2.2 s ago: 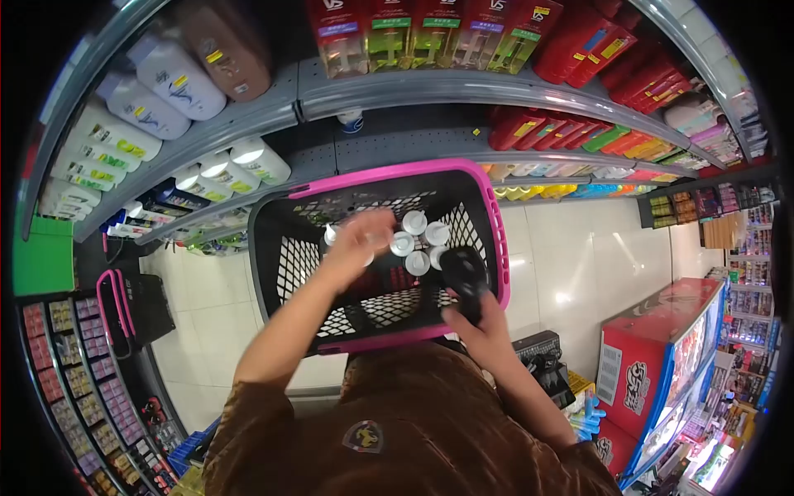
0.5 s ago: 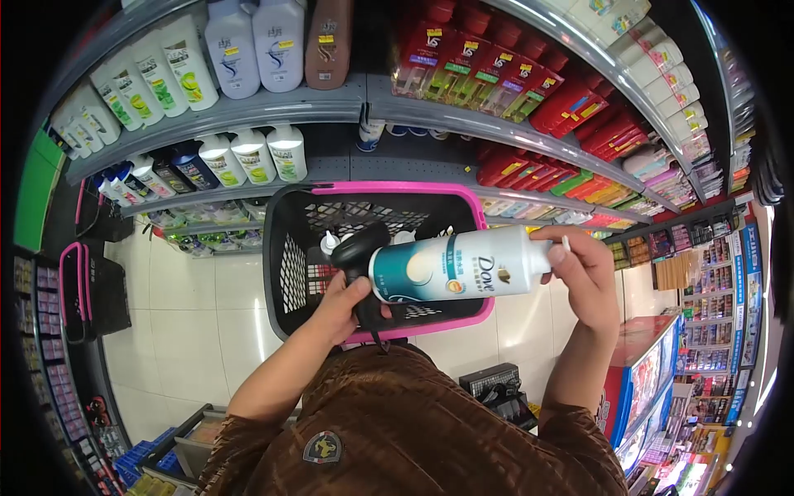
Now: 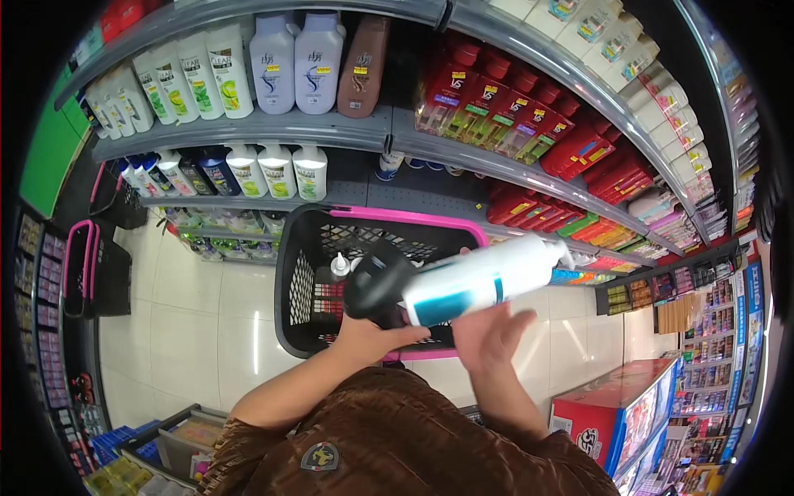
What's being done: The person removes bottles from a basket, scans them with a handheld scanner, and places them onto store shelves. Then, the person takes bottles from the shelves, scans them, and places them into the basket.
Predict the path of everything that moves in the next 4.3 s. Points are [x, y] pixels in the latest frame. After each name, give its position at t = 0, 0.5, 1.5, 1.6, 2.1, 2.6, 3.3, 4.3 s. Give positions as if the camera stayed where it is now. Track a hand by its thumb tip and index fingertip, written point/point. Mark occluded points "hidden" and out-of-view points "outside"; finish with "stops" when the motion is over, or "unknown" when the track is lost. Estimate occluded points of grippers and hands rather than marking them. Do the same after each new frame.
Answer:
black handheld barcode scanner: [377, 283] [424, 349] [395, 303] [382, 294] [385, 288] [384, 308] [364, 345] [332, 317]
white and teal Dove pump bottle: [481, 280] [494, 315] [465, 289] [460, 286] [460, 298] [495, 208] [466, 179] [470, 180]
left hand: [424, 332]/[406, 279] [427, 380]/[434, 343] [435, 353]/[407, 299] [425, 344]/[404, 291] [414, 338]/[405, 286] [409, 326]/[403, 309] [394, 351]/[380, 336] [352, 337]/[349, 324]
right hand: [543, 313]/[505, 249] [534, 291]/[481, 284] [488, 274]/[468, 265] [489, 279]/[471, 264] [492, 285]/[484, 277] [491, 226]/[516, 198] [461, 166]/[471, 145] [409, 306]/[418, 309]

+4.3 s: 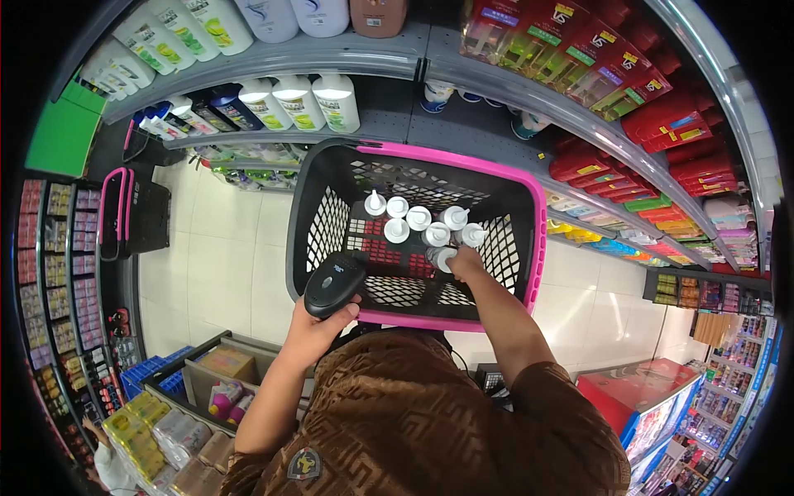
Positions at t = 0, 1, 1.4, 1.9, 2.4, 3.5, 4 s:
black handheld barcode scanner: [334, 284] [405, 249] [441, 335] [445, 367] [428, 362] [409, 265] [409, 267]
white and purple Lux pump bottle: [443, 259] [512, 257] [522, 286] [523, 301] [517, 304] [476, 286] [482, 295]
left hand: [354, 311]/[354, 293] [443, 298]/[435, 252] [437, 369]/[444, 332] [432, 397]/[448, 355] [421, 392]/[426, 359] [421, 314]/[430, 273] [420, 322]/[425, 269]
right hand: [446, 258]/[456, 263] [562, 236]/[531, 206] [544, 256]/[497, 245] [547, 271]/[496, 258] [539, 275]/[491, 262] [536, 250]/[499, 247] [529, 262]/[511, 238]

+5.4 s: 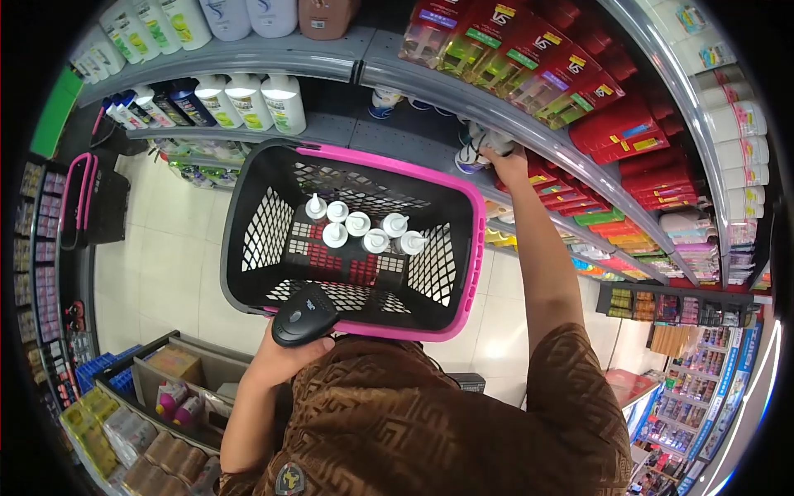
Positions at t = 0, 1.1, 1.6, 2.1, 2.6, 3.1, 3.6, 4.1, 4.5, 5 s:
black handheld barcode scanner: [304, 315] [323, 313] [307, 311] [283, 306] [264, 252] [273, 252] [251, 279] [245, 353] [273, 353] [358, 292]
white and gold Lux pump bottle: [411, 243] [411, 243] [411, 243] [407, 246] [374, 279] [322, 297] [365, 285] [366, 313] [387, 308] [460, 295]
left hand: [333, 344]/[326, 316] [350, 343]/[347, 318] [335, 339]/[327, 314] [307, 332]/[301, 314] [284, 282]/[290, 255] [274, 267]/[299, 258] [263, 335]/[279, 288] [238, 389]/[255, 345] [264, 385]/[282, 342] [393, 357]/[380, 311]
right hand: [482, 150]/[508, 135] [486, 149]/[515, 137] [475, 183]/[486, 183] [409, 252]/[409, 239] [395, 285]/[409, 261] [350, 351]/[358, 316] [390, 286]/[362, 249] [345, 317]/[361, 290] [360, 315]/[378, 282] [442, 308]/[450, 273]

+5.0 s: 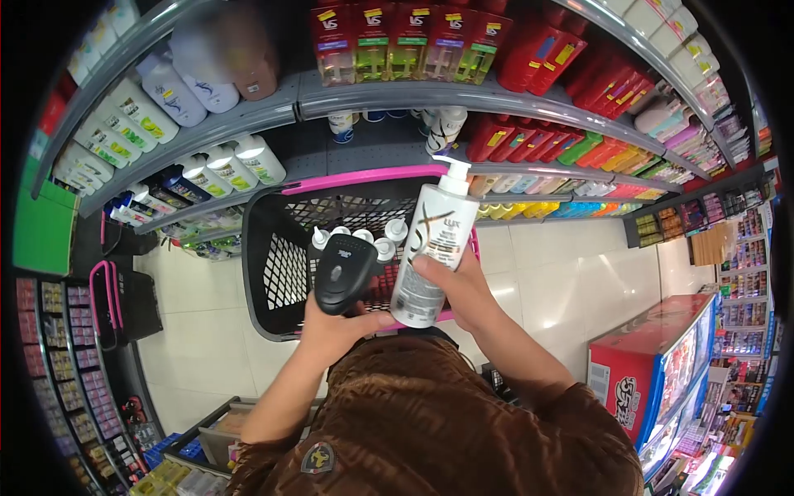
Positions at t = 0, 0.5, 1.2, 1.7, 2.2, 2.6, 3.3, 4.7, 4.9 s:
black handheld barcode scanner: [345, 273] [350, 256] [337, 248] [361, 257] [317, 297] [286, 328] [276, 316] [272, 302] [269, 305]
white and gold Lux pump bottle: [434, 248] [412, 234] [409, 251] [439, 248] [419, 139] [393, 131] [400, 123] stops
left hand: [391, 319]/[371, 285] [357, 291]/[391, 249] [327, 258]/[357, 253] [400, 296]/[384, 246] [352, 308]/[339, 280] [317, 333]/[308, 315] [302, 320]/[295, 306] [293, 312]/[291, 303] [289, 316]/[288, 307]
right hand: [417, 262]/[421, 234] [475, 240]/[449, 227] [445, 214]/[435, 216] [474, 225]/[456, 241] [414, 157]/[436, 128] [388, 124]/[415, 102] [389, 132]/[401, 134] [378, 259]/[382, 247] [383, 242]/[387, 227]

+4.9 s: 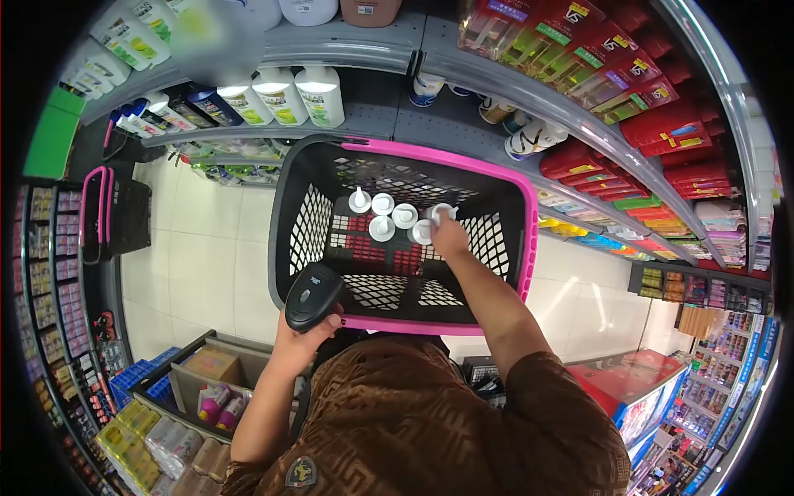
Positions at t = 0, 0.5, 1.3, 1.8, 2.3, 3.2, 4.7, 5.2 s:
black handheld barcode scanner: [313, 296] [335, 292] [449, 262] [394, 332] [321, 410] [271, 363] [390, 311] [342, 329]
white and teal Dove pump bottle: [442, 216] [456, 233] [522, 277] [481, 276] [420, 339] [386, 330] [536, 169] [469, 108]
left hand: [338, 318]/[336, 304] [358, 317]/[357, 306] [449, 274]/[476, 271] [417, 376]/[419, 335] [324, 450]/[340, 413] [325, 423]/[317, 368] [426, 335]/[415, 295] [383, 344]/[365, 312]
right hand: [431, 228]/[438, 213] [461, 238]/[467, 232] [627, 253]/[621, 255] [508, 293]/[467, 272] [422, 375]/[422, 325] [408, 357]/[398, 315] [515, 186]/[549, 152] [458, 114]/[483, 99]

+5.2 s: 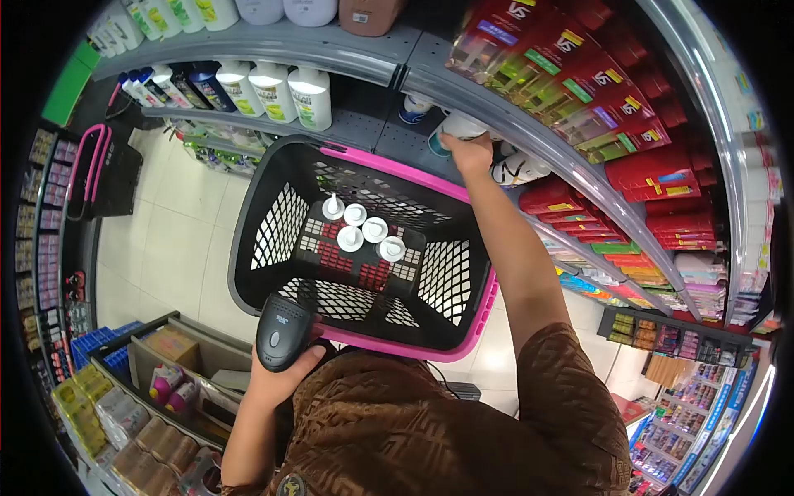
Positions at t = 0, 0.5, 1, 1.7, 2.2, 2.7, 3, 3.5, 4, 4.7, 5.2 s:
black handheld barcode scanner: [284, 330] [268, 322] [275, 326] [243, 310] [236, 265] [285, 277] [374, 362] [443, 420] [455, 405] [431, 332] [363, 325]
white and blue Dove pump bottle: [391, 249] [391, 249] [391, 249] [385, 247] [356, 294] [399, 320] [481, 320] [501, 338] [511, 334] [485, 337] [421, 352]
left hand: [321, 352]/[309, 317] [306, 343]/[294, 310] [314, 343]/[299, 313] [273, 335]/[267, 314] [261, 308]/[264, 265] [306, 333]/[322, 282] [389, 413]/[392, 357] [437, 449]/[455, 403] [453, 430]/[462, 390] [462, 371]/[456, 323] [385, 376]/[392, 325]
right hand: [443, 136]/[471, 124] [434, 136]/[453, 150] [439, 129]/[450, 146] [383, 258]/[395, 244] [408, 318]/[409, 291] [536, 359]/[555, 296] [496, 337]/[461, 300] [521, 365]/[471, 333] [528, 358]/[487, 331] [461, 403]/[504, 339] [442, 397]/[455, 334]

